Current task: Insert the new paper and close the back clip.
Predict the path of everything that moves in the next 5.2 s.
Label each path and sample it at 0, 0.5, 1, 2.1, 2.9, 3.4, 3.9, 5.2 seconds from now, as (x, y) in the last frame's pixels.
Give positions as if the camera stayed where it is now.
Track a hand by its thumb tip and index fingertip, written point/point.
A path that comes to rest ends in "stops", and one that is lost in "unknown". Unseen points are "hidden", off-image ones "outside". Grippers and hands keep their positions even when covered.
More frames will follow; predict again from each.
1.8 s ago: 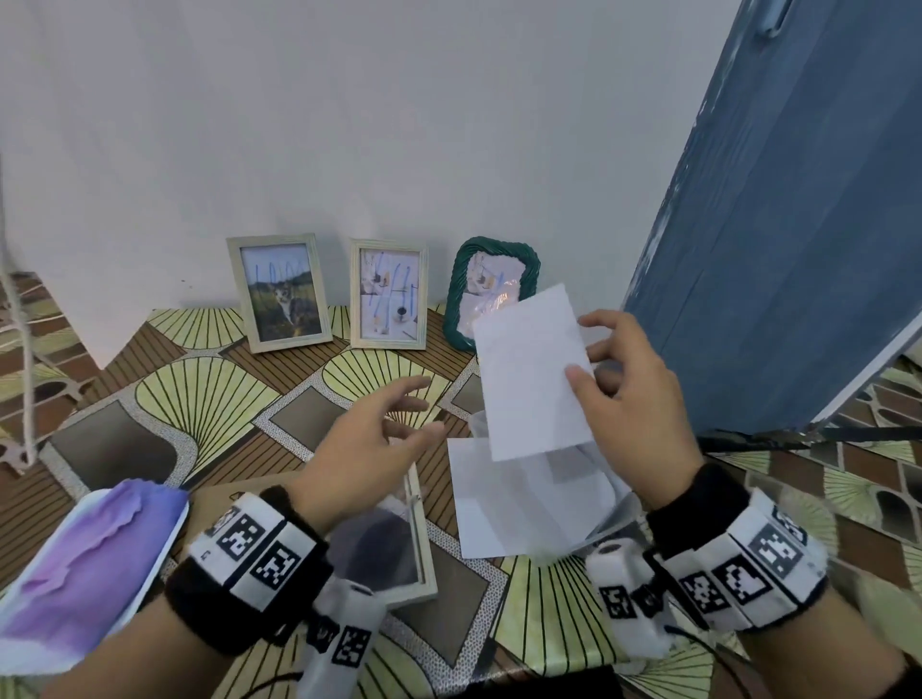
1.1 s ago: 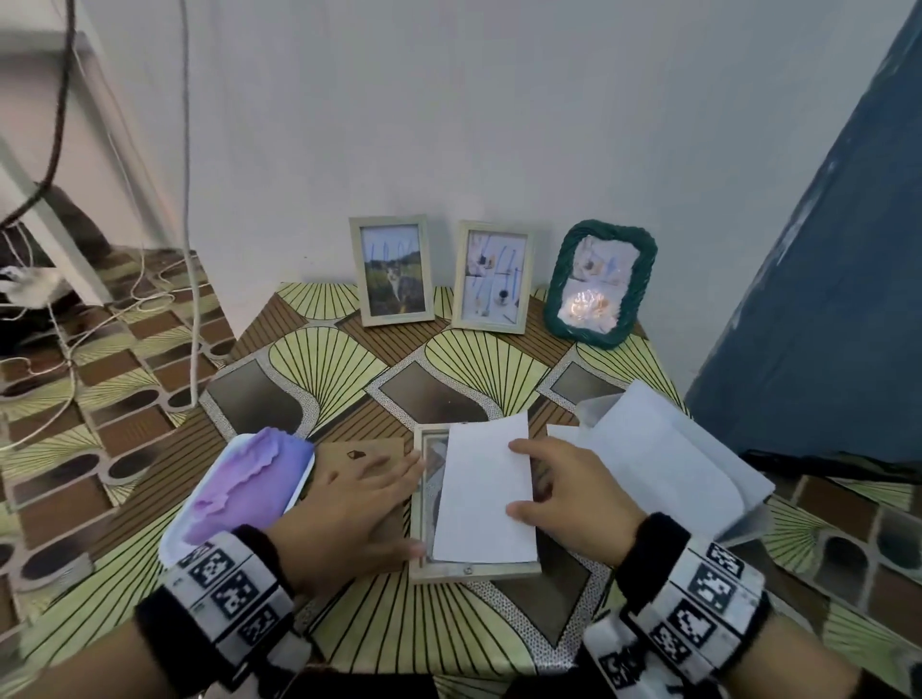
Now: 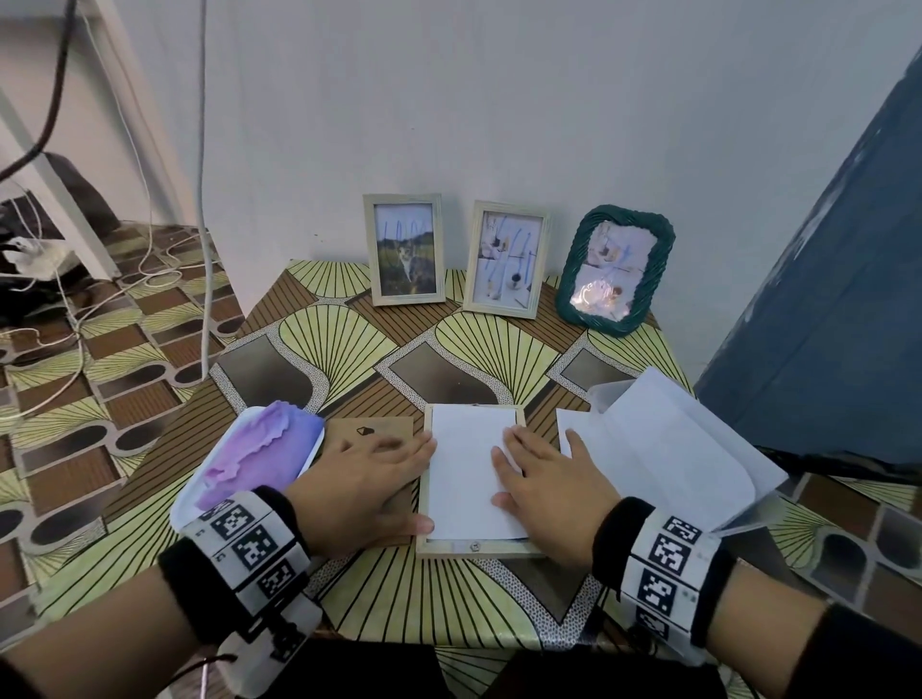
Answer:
white-backed photo print: (477, 471) (479, 483) (477, 485) (493, 496) (493, 496) (493, 496) hidden hidden
brown frame backing board: (364, 464) (364, 464) (364, 464) (363, 489) (408, 449) (453, 471) (485, 486) (483, 485)
left hand: (430, 521)/(437, 436) (431, 524)/(442, 438) (434, 526)/(442, 439) (360, 552)/(384, 467) (412, 422)/(436, 389) (468, 488)/(498, 435) (509, 497)/(508, 447) (434, 503)/(441, 467)
right hand: (501, 488)/(495, 437) (533, 489)/(499, 454) (511, 479)/(521, 481) (514, 517)/(502, 441) (527, 496)/(520, 464) (536, 476)/(521, 465) (542, 472)/(515, 459) (505, 489)/(502, 471)

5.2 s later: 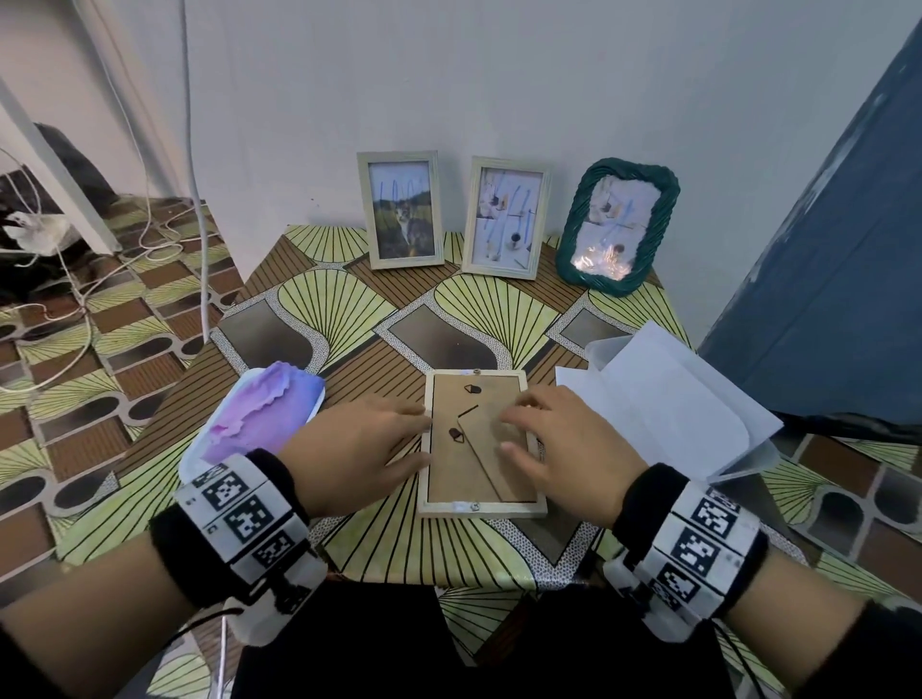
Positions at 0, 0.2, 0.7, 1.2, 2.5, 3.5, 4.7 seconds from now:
light wooden picture frame: (480, 441) (480, 441) (480, 441) (480, 441) (479, 440) (454, 442) (456, 443)
brown frame backing board: (480, 438) (479, 438) (477, 438) (477, 438) (479, 439) (454, 441) (456, 440)
left hand: (432, 455)/(439, 422) (431, 453)/(434, 422) (438, 453)/(427, 421) (435, 455)/(436, 418) (436, 528)/(466, 475) (393, 460)/(386, 393) (396, 471)/(408, 411)
right hand: (501, 442)/(499, 425) (491, 460)/(488, 431) (510, 448)/(508, 424) (522, 445)/(524, 440) (478, 389)/(466, 356) (518, 450)/(531, 456) (515, 450)/(519, 427)

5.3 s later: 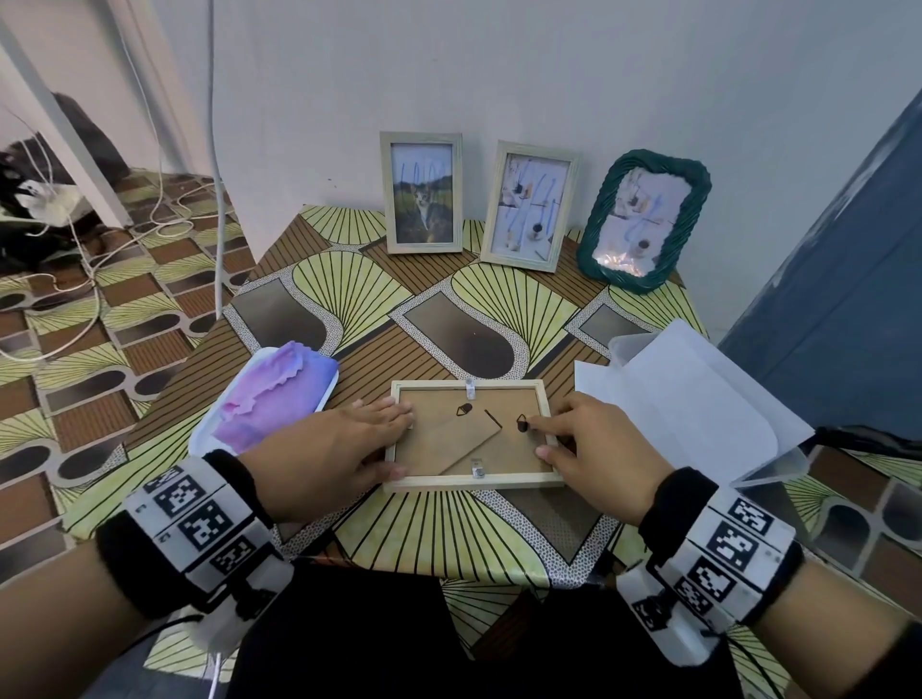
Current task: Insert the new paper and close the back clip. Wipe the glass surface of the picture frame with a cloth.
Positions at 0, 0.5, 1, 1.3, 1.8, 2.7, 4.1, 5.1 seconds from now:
white-backed photo print: hidden hidden hidden hidden (452, 409) (477, 451) stops
light wooden picture frame: (471, 434) (475, 430) (482, 423) (509, 374) (447, 408) (435, 430) (471, 434) (480, 440)
purple cloth: (274, 393) (274, 393) (274, 393) (274, 393) (274, 393) (277, 391) (483, 412) (481, 407)
left hand: (410, 464)/(422, 406) (501, 493)/(506, 414) (506, 458)/(524, 428) (501, 381)/(531, 354) (407, 352)/(422, 344) (311, 433)/(306, 381) (511, 428)/(466, 450) (430, 448)/(443, 373)
right hand: (536, 443)/(518, 419) (550, 433)/(546, 438) (566, 382)/(532, 406) (604, 336)/(564, 345) (493, 448)/(500, 380) (472, 486)/(477, 390) (507, 488)/(511, 391) (488, 452)/(458, 430)

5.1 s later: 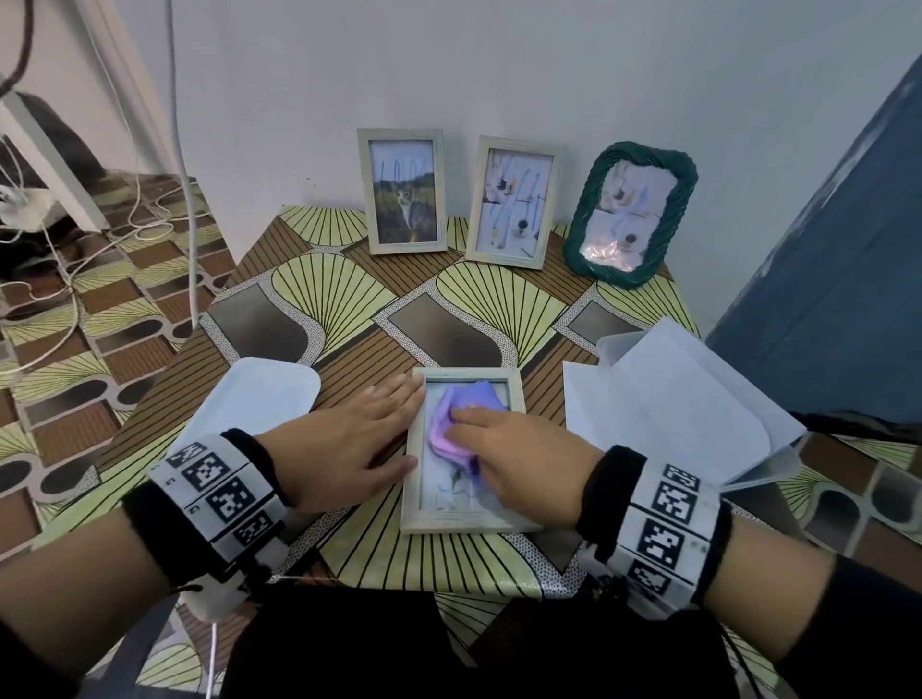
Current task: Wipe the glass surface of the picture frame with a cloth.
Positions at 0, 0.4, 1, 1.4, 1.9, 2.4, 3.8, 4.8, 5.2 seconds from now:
purple cloth: (464, 421) (474, 417) (453, 415) (445, 453) (483, 466) (473, 418) (494, 441) (453, 414) (454, 479)
left hand: (416, 458)/(428, 380) (437, 504)/(434, 388) (441, 500)/(434, 385) (439, 503)/(429, 387) stops
right hand: (477, 461)/(445, 438) (473, 463)/(474, 451) (446, 458)/(428, 422) (446, 496)/(428, 478) (490, 494)/(501, 499) (469, 430)/(484, 432) (535, 458)/(509, 471) (460, 433)/(436, 414) (471, 503)/(462, 498)

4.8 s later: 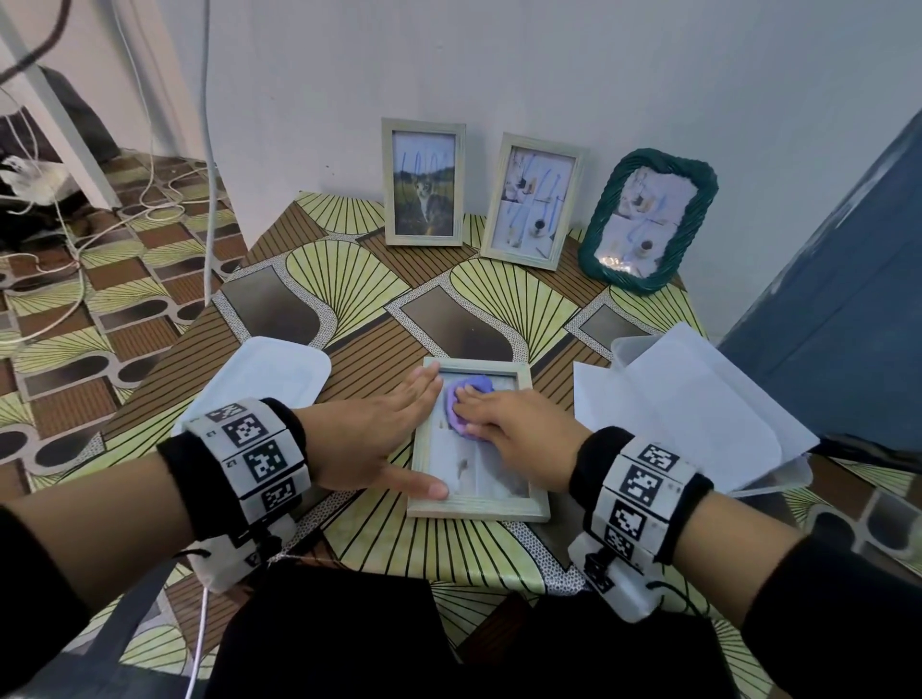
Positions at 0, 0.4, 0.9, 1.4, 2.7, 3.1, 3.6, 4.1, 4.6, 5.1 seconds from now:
purple cloth: (467, 402) (466, 465) (506, 424) (464, 412) (538, 472) (536, 457) (436, 440) (449, 441) (457, 465) (490, 452)
left hand: (447, 491)/(441, 374) (440, 492)/(440, 376) (441, 495)/(441, 379) (444, 491)/(441, 379) (564, 491)/(516, 432) (515, 454)/(498, 451) (379, 445)/(439, 433) (457, 482)/(466, 408) (430, 481)/(480, 475) (490, 489)/(519, 453)
right hand: (469, 424)/(446, 404) (478, 494)/(469, 489) (517, 435)/(507, 451) (461, 413)/(463, 422) (566, 457)/(546, 453) (594, 437)/(568, 446) (501, 509)/(529, 386) (502, 511)/(526, 386) stops

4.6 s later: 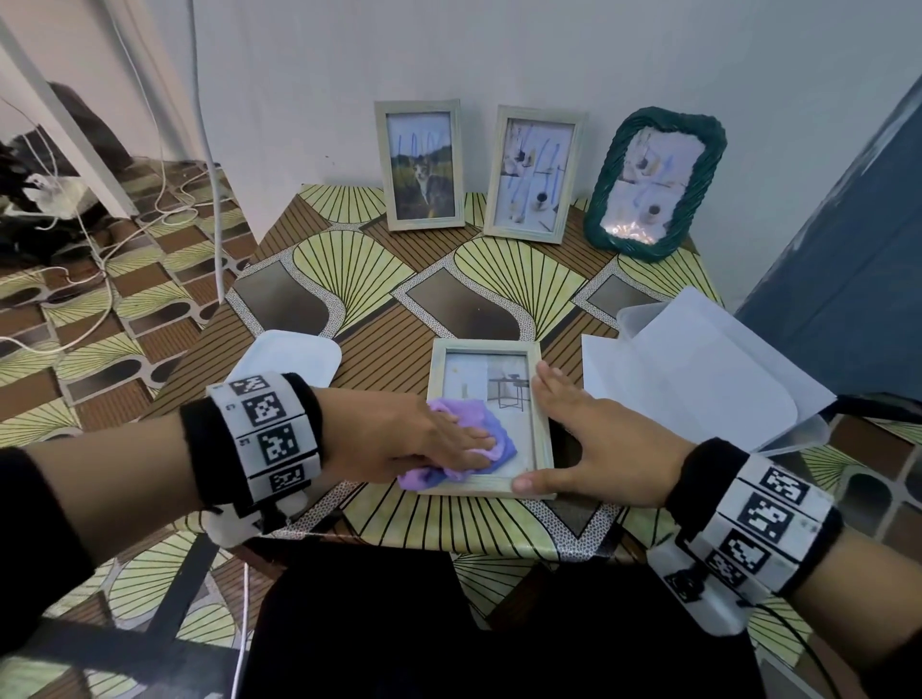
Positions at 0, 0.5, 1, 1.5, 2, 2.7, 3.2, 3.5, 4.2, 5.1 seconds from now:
white-backed photo print: (487, 395) (487, 395) (487, 395) (487, 395) (487, 395) (487, 395) (485, 360) (497, 307) (477, 321) (290, 103)
light wooden picture frame: (484, 415) (484, 415) (484, 415) (484, 416) (483, 415) (483, 415) (488, 366) (496, 326) (481, 341) (315, 146)
purple cloth: (461, 441) (493, 427) (498, 381) (440, 408) (281, 359) (205, 376) stops
left hand: (441, 459)/(490, 451) (499, 464)/(528, 428) (511, 394)/(528, 371) (457, 417)/(435, 430) (302, 350)/(328, 314) (391, 380)/(391, 348) (439, 382)/(430, 286) (432, 345)/(430, 249) (412, 356)/(420, 269) (268, 135)/(239, 64)
right hand: (514, 484)/(530, 366) (516, 484)/(529, 367) (513, 478)/(530, 364) (510, 477)/(531, 363) (501, 477)/(530, 361) (516, 380)/(543, 362) (535, 358)/(548, 326) (566, 296)/(545, 254) (532, 315)/(519, 277) (358, 123)/(357, 74)

